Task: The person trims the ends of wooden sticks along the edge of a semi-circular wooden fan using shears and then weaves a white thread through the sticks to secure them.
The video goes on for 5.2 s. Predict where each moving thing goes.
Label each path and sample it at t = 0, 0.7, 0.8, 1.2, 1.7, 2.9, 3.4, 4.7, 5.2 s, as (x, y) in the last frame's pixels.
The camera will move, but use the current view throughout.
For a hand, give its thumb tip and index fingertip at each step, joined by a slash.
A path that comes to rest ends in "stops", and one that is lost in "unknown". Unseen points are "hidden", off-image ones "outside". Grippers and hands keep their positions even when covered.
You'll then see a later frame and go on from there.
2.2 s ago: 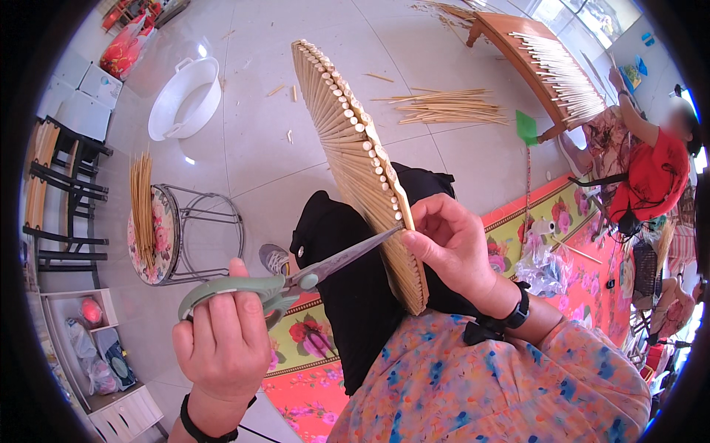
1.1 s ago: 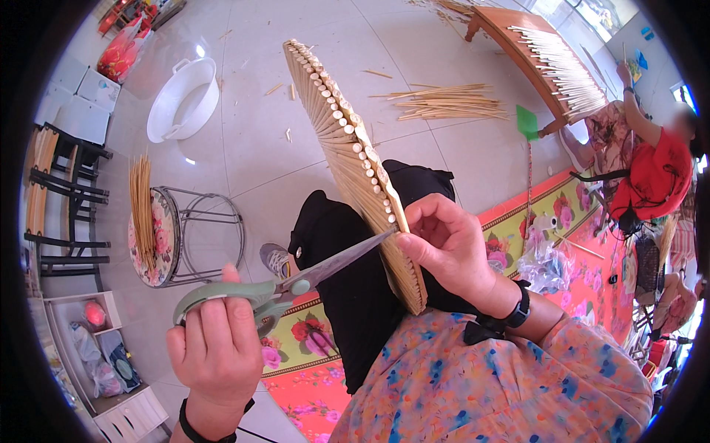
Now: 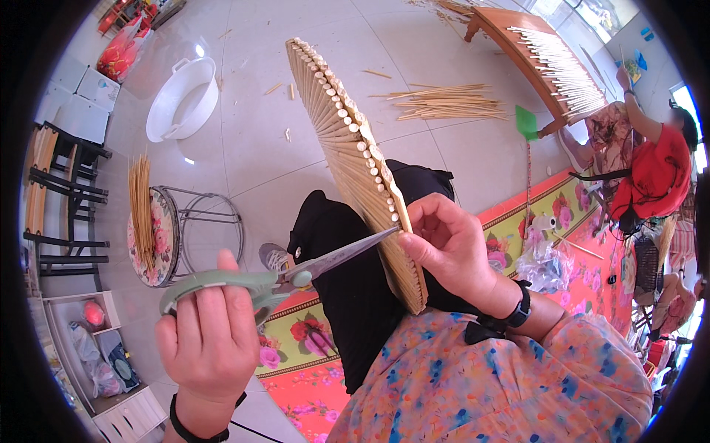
green-handled shears: (291, 280) (301, 287) (300, 287) (295, 283) (290, 277) (294, 291) (300, 280) (286, 258) (310, 266)
left hand: (221, 268)/(217, 284) (252, 306)/(251, 294) (257, 315)/(254, 300) (242, 288)/(241, 282) (228, 280)/(224, 262) (260, 307)/(253, 286) (255, 293)/(247, 270) (210, 236)/(201, 246) (262, 292)/(261, 273)

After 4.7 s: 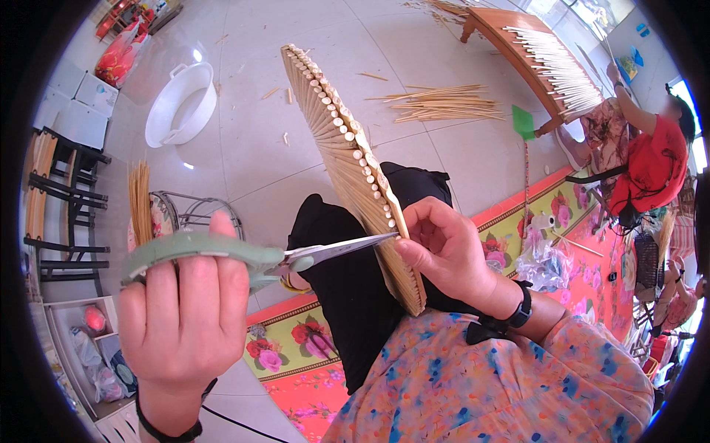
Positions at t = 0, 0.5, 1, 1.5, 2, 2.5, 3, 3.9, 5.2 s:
green-handled shears: (284, 261) (308, 269) (278, 289) (291, 281) (291, 280) (287, 281) (293, 280) (241, 301) (321, 205)
left hand: (210, 240)/(201, 250) (262, 295)/(261, 276) (244, 311)/(238, 275) (239, 292)/(235, 267) (238, 278)/(235, 269) (231, 274)/(227, 275) (237, 275)/(234, 270) (261, 302)/(247, 280) (380, 240)/(357, 230)

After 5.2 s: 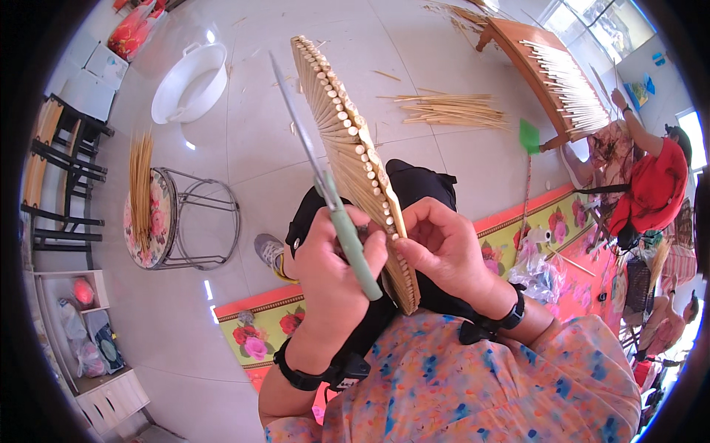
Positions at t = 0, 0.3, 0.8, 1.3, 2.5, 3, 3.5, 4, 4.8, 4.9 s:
round wooden stick fan: (353, 168) (359, 168) (358, 169) (363, 166) (359, 164) (366, 166) (365, 169) (363, 171) (380, 171) (374, 173)
green-handled shears: (330, 194) (333, 196) (326, 194) (302, 277) (319, 285) (232, 281) (301, 333) (312, 328) (306, 337) (306, 337)
left hand: (384, 235)/(363, 223) (386, 233)/(365, 223) (378, 236)/(358, 220) (277, 302)/(270, 272) (279, 320)/(270, 300) (254, 297)/(244, 293) (312, 341)/(308, 348) (326, 335)/(324, 340) (324, 265)/(313, 232) (375, 260)/(365, 228)
right hand: (394, 245)/(402, 228) (390, 245)/(400, 230) (389, 247)/(401, 232) (408, 238)/(414, 223) (408, 243)/(413, 225) (417, 232)/(423, 219) (432, 227)/(434, 210) (432, 211)/(436, 205) (413, 239)/(418, 223) (407, 244)/(413, 227)

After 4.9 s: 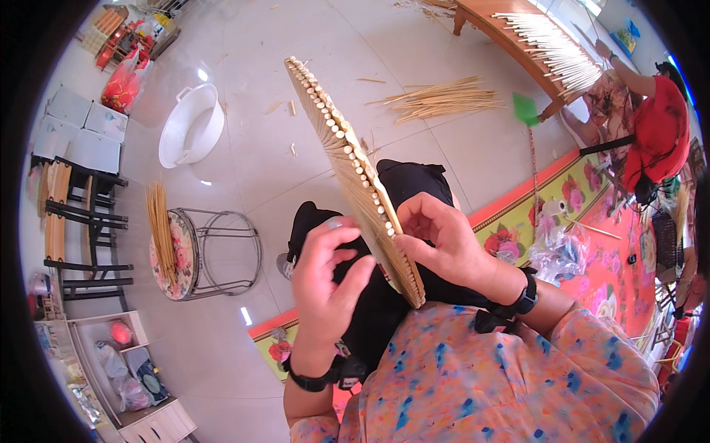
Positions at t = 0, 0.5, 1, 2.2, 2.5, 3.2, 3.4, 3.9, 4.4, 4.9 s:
round wooden stick fan: (354, 179) (353, 174) (364, 171) (370, 169) (366, 174) (371, 179) stops
white thread: hidden hidden hidden (388, 233) (371, 237) (305, 252) (279, 259) (294, 302) (360, 340) (344, 323)
left hand: (366, 259)/(351, 231) (364, 223)/(364, 212) (386, 245)/(383, 240) (376, 261)/(375, 260) (391, 232)/(384, 223) (233, 278)/(282, 213) (191, 317)/(249, 210) (253, 355)/(239, 294) (308, 372)/(305, 353) (234, 360)/(238, 359)
right hand: (395, 240)/(400, 223) (394, 249)/(400, 226) (413, 243)/(413, 221) (414, 216)/(420, 180) (414, 219)/(418, 187) (438, 212)/(436, 197) (413, 285)/(387, 244) (399, 310)/(370, 282) (431, 323)/(424, 316) (456, 278)/(451, 274)

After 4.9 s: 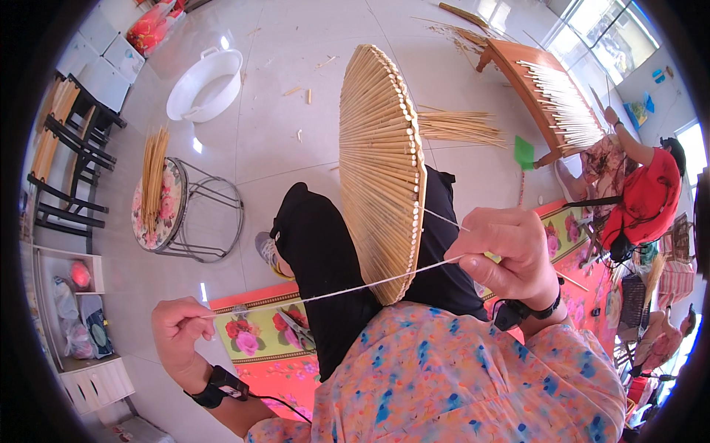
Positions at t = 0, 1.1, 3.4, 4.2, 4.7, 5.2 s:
round wooden stick fan: (382, 172) (378, 170) (358, 170) (364, 164) (363, 164) (355, 168)
white thread: (338, 292) (287, 282) (353, 280) (390, 204) (390, 204) (381, 210)
left hand: (203, 319)/(208, 319) (105, 317)/(109, 315) (167, 404)/(162, 379) (360, 223)/(370, 210) (361, 225)/(370, 210) (352, 226)/(362, 213)
right hand: (456, 261)/(452, 257) (395, 213)/(412, 171) (384, 235)/(398, 191) (405, 227)/(422, 186) (405, 229)/(422, 188) (394, 237)/(411, 195)

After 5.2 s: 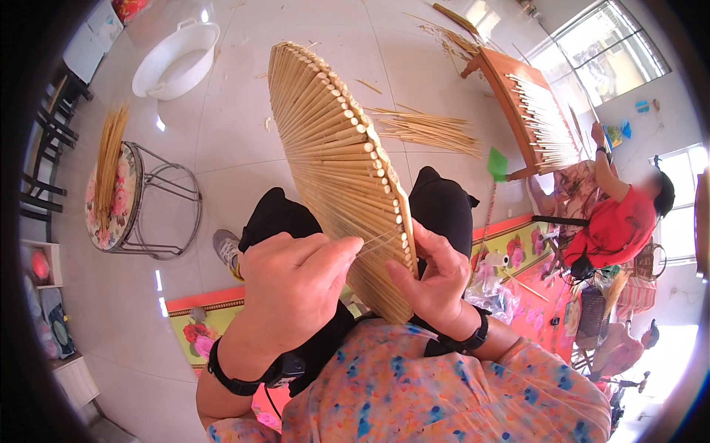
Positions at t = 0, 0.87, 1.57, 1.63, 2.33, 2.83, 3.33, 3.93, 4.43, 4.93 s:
round wooden stick fan: (344, 179) (311, 186) (318, 178) (320, 177) (322, 177) (325, 173) stops
white thread: (378, 241) (311, 299) (320, 291) (320, 289) (309, 290) hidden hidden hidden hidden hidden
left hand: (343, 256)/(357, 244) (284, 295)/(299, 273) (290, 294)/(319, 263) (290, 295)/(322, 261) (280, 292)/(294, 272) (290, 286)/(301, 265) (297, 280)/(308, 263) (307, 281)/(307, 270) (276, 288)/(278, 275) (301, 274)/(300, 272)
right hand: (382, 263)/(406, 219) (343, 305)/(356, 264) (356, 291)/(362, 258) (357, 290)/(363, 256) (353, 292)/(360, 258) (358, 289)/(365, 258) (356, 291)/(363, 261) (351, 292)/(359, 264) (345, 293)/(354, 256) (357, 286)/(363, 255)

